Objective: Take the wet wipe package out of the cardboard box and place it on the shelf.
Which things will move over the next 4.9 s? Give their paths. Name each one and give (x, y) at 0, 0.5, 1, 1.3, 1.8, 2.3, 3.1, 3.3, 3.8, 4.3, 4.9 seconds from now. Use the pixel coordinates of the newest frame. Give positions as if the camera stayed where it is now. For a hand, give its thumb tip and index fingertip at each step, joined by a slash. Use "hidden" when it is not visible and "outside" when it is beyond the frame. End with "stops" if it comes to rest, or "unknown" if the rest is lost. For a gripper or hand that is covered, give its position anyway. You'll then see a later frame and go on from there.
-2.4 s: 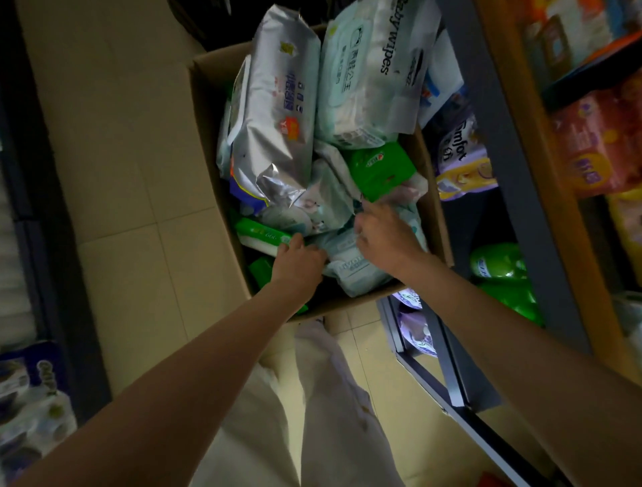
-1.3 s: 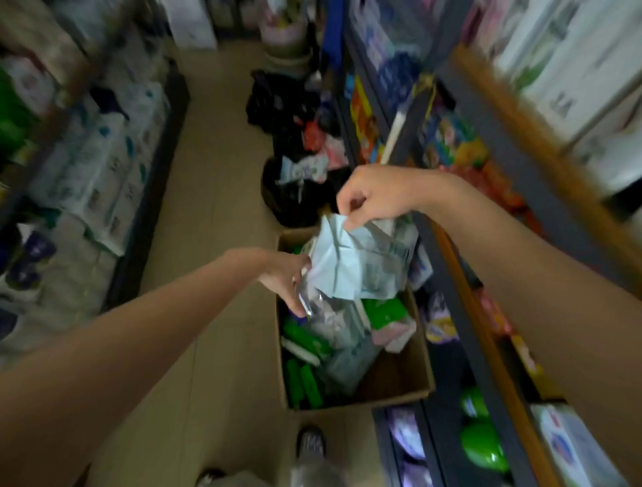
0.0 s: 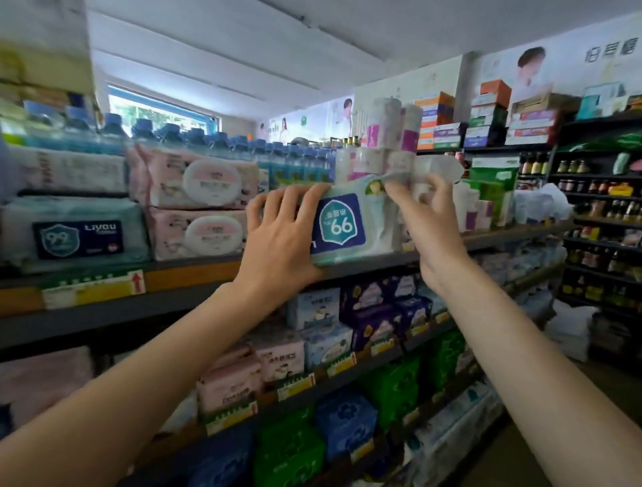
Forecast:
teal wet wipe pack: (346, 223) (305, 142) (101, 179) (53, 108) (67, 141) (84, 164) (63, 171) (63, 171) hidden hidden hidden
left hand: (338, 261)/(319, 187) (313, 179)/(292, 116) (61, 150)/outside (8, 77)/outside outside outside (130, 177)/(139, 175) (284, 242)/(296, 237) outside outside outside
right hand: (380, 174)/(411, 172) (313, 117)/(304, 124) (68, 181)/(95, 129) outside/(58, 37) (12, 147)/outside (39, 164)/(5, 116) (143, 165)/(134, 167) (308, 236)/(302, 239) outside unknown

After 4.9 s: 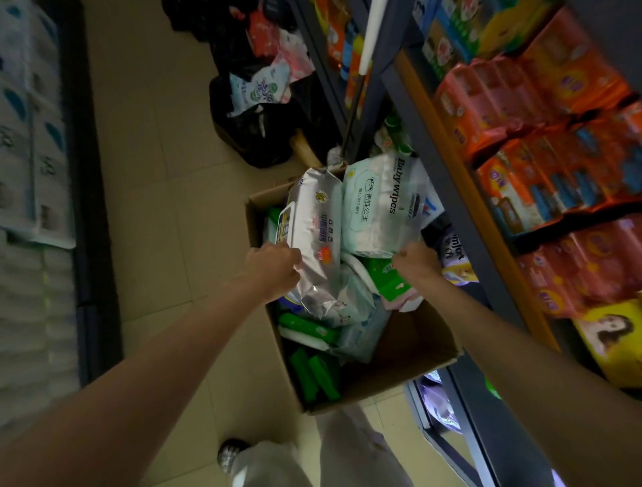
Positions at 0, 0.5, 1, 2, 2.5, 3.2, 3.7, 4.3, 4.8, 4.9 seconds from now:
pale green Baby wipes bag: (384, 205) (382, 206) (370, 198) hidden hidden hidden hidden hidden hidden hidden
left hand: (291, 267)/(301, 260) (301, 271)/(309, 256) (309, 282)/(316, 258) unknown
right hand: (396, 258)/(400, 267) (393, 228)/(397, 220) (356, 177)/(365, 173) unknown

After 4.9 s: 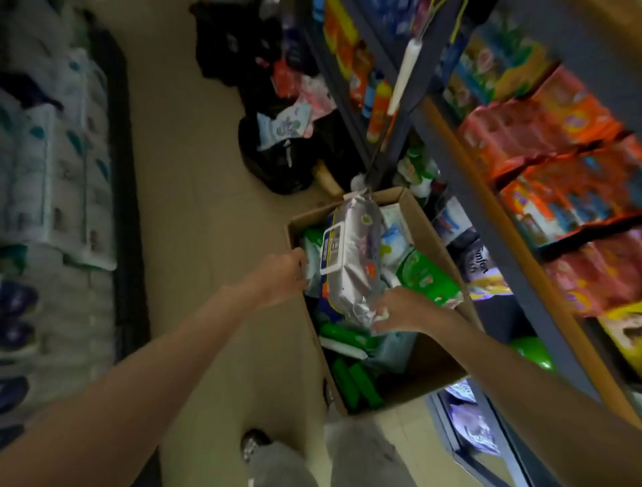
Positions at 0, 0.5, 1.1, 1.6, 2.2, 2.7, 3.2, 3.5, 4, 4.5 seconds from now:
silver and purple wipe pack: (352, 259) (348, 245) (139, 245) hidden hidden hidden hidden hidden hidden hidden
left hand: (299, 276)/(304, 267) (291, 269)/(294, 272) outside/(74, 310) unknown
right hand: (369, 328)/(377, 317) (351, 281)/(365, 296) outside unknown

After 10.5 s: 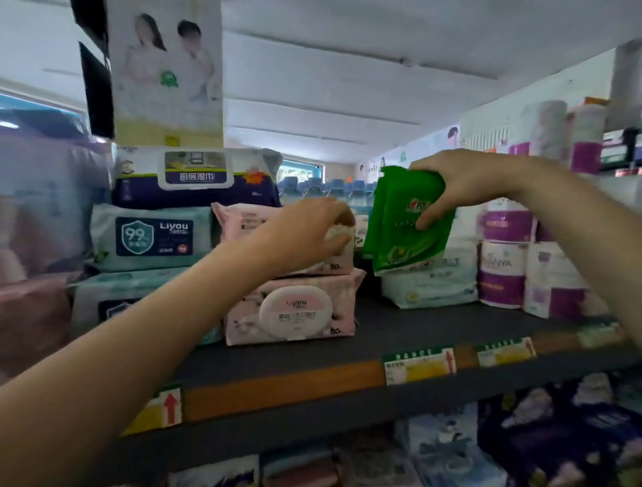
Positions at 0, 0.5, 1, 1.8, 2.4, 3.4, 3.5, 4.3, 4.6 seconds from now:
small green wipe packet: (393, 221) (384, 260) (380, 256) (382, 261) (384, 262) (396, 273) (396, 273) hidden hidden
small green wipe packet: (413, 221) (392, 260) (387, 255) (389, 260) (392, 261) (404, 276) (404, 276) hidden hidden
left hand: (356, 221)/(360, 210) (362, 265)/(356, 266) (356, 266)/(350, 265) (364, 270)/(359, 269) (364, 270)/(359, 269) (418, 288)/(416, 282) (481, 320)/(471, 311) unknown
right hand: (411, 228)/(405, 200) (369, 258)/(358, 241) (372, 233)/(361, 224) (364, 262)/(352, 243) (365, 268)/(347, 254) (434, 281)/(424, 261) (491, 319)/(484, 299) unknown

